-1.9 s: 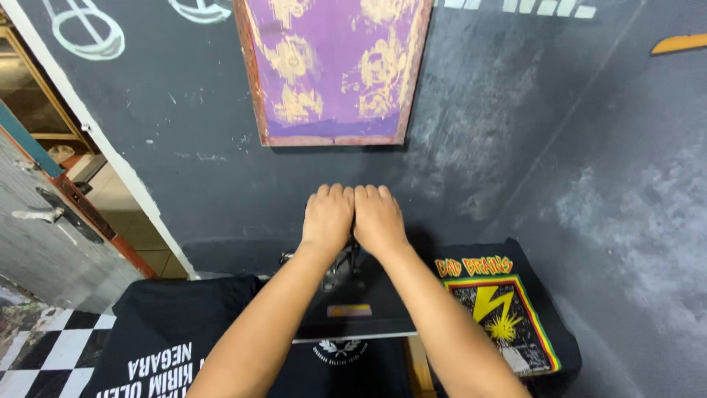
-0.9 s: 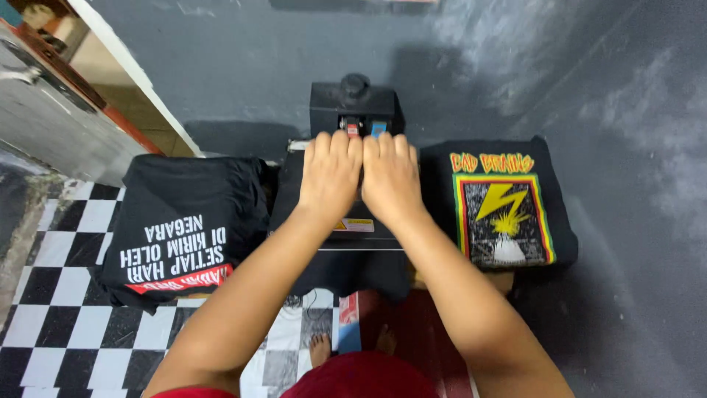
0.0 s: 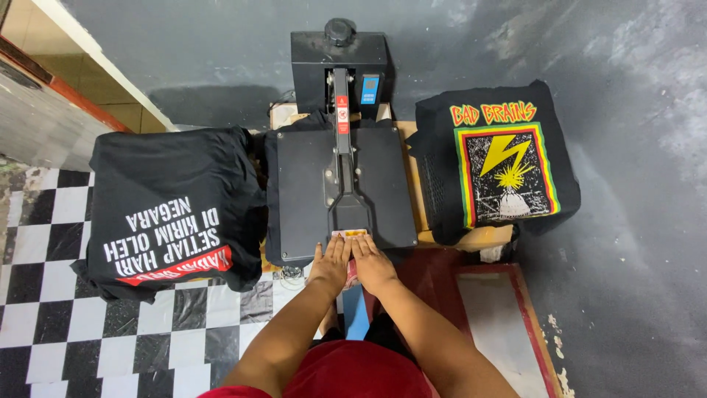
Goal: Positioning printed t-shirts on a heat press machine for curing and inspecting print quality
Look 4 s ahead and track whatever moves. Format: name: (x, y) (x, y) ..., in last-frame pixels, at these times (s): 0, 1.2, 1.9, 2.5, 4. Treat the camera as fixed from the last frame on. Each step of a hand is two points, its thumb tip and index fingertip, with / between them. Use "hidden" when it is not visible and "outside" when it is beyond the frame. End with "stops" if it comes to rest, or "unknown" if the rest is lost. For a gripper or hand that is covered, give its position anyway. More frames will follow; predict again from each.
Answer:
left hand: (339, 264)/(349, 239) (343, 247)/(343, 250) (342, 250)/(341, 250) (340, 251)/(341, 256) (343, 260)/(344, 250)
right hand: (362, 262)/(354, 239) (364, 250)/(364, 256) (362, 255)/(357, 251) stops

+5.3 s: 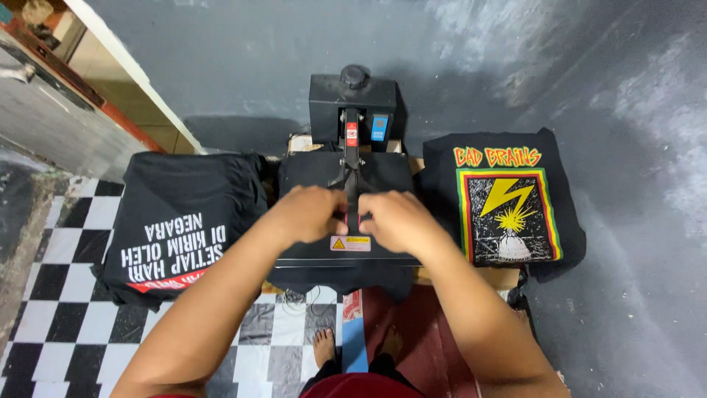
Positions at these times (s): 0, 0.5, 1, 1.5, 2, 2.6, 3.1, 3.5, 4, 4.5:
black heat press lid with lever handle: (350, 199) (351, 171) (353, 166) stops
left hand: (342, 231)/(338, 214) (350, 99)/(338, 77) (357, 70)/(341, 61) (361, 69)/(349, 55) (321, 173)/(325, 147) (336, 283)/(334, 254) (267, 275)/(269, 249) (281, 283)/(285, 258) (339, 309)/(338, 276) (348, 288)/(346, 267)
right hand: (366, 228)/(363, 219) (376, 97)/(375, 81) (382, 65)/(378, 55) (384, 64)/(381, 48) (403, 148)/(413, 111) (364, 264)/(363, 248) (379, 278)/(388, 248) (391, 288)/(388, 257) (362, 306)/(360, 280) (362, 272)/(359, 259)

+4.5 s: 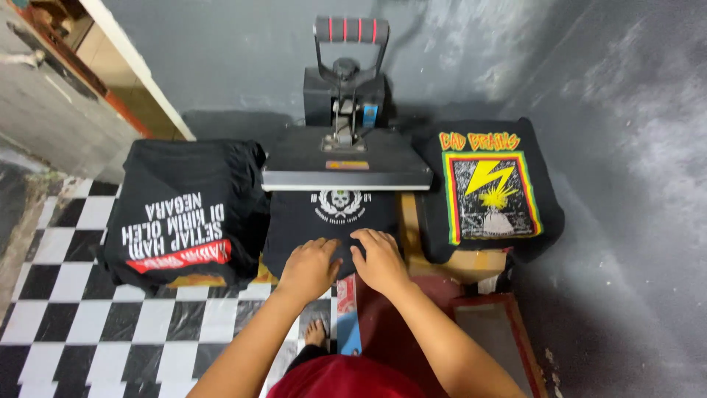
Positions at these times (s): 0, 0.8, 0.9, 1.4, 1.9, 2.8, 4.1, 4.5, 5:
black heat press lid with lever handle: (345, 146) (345, 146) (345, 146) (345, 136) (342, 139) (339, 169) (341, 213) stops
left hand: (339, 265)/(337, 245) (339, 112)/(342, 74) (336, 91)/(339, 48) (341, 33)/(339, 30) (340, 39)/(338, 37) (337, 148)/(342, 119) (324, 261)/(327, 269) stops
right hand: (354, 249)/(350, 236) (352, 97)/(348, 76) (350, 77)/(348, 50) (350, 52)/(347, 30) (349, 53)/(347, 35) (350, 153)/(346, 124) (345, 264)/(348, 265) stops

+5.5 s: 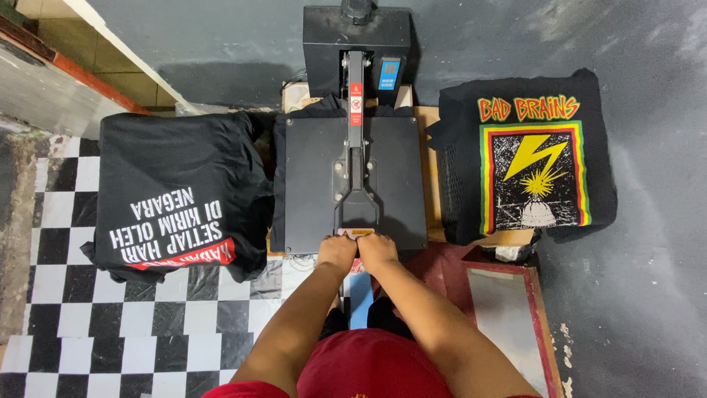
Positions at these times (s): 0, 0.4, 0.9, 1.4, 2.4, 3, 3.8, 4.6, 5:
black heat press lid with lever handle: (355, 178) (355, 178) (356, 174) (354, 175) (353, 170) (356, 154) (362, 128) stops
left hand: (341, 248)/(346, 253) (342, 248)/(346, 253) (344, 247)/(348, 252) (344, 248)/(347, 252) (350, 258)/(349, 241) (361, 208)/(358, 187) (376, 12)/outside (352, 152)/(325, 96) (325, 257)/(324, 240)
right hand: (365, 253)/(368, 249) (366, 254)/(370, 250) (367, 251)/(370, 249) (366, 251)/(369, 248) (368, 256)/(369, 246) (387, 210)/(382, 192) (402, 12)/outside (433, 127)/(435, 85) (432, 229)/(436, 206)

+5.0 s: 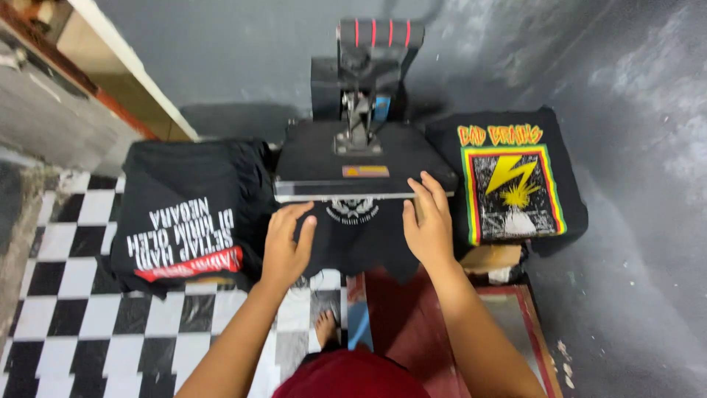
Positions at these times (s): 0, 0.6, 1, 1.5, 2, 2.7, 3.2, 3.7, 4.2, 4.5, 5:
left hand: (314, 220)/(314, 205) (348, 269)/(343, 252) (345, 264)/(342, 239) (287, 253)/(271, 244) (272, 257)/(264, 260) (316, 289)/(312, 258) (355, 292)/(350, 270) (347, 219)/(349, 194) (345, 159)/(347, 124) (351, 101)/(352, 58) (356, 57)/(355, 56)
right hand: (407, 201)/(408, 179) (395, 256)/(397, 231) (353, 256)/(355, 235) (391, 247)/(406, 238) (404, 258)/(405, 254) (383, 287)/(382, 260) (371, 278)/(369, 262) (363, 211)/(361, 201) (362, 152)/(361, 137) (364, 96)/(362, 67) (368, 74)/(365, 56)

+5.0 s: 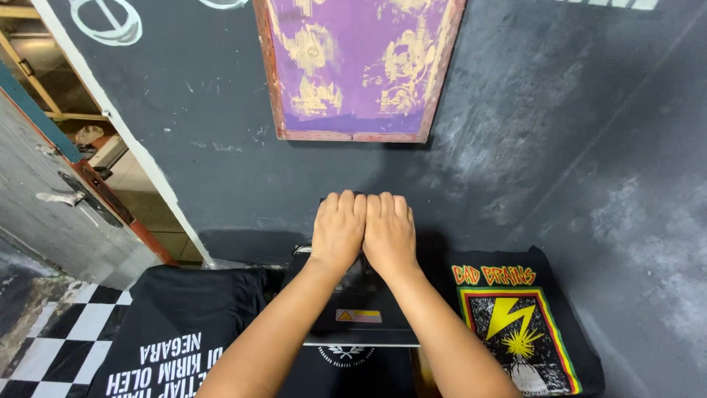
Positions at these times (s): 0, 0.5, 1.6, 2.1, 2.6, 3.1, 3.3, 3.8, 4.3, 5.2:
black heat press lid with lever handle: (356, 287) (354, 286) (352, 330) stops
left hand: (360, 208)/(359, 208) (358, 209)/(357, 213) outside outside outside outside outside outside outside outside
right hand: (371, 222)/(368, 207) (372, 219)/(369, 215) outside outside outside outside outside outside stops

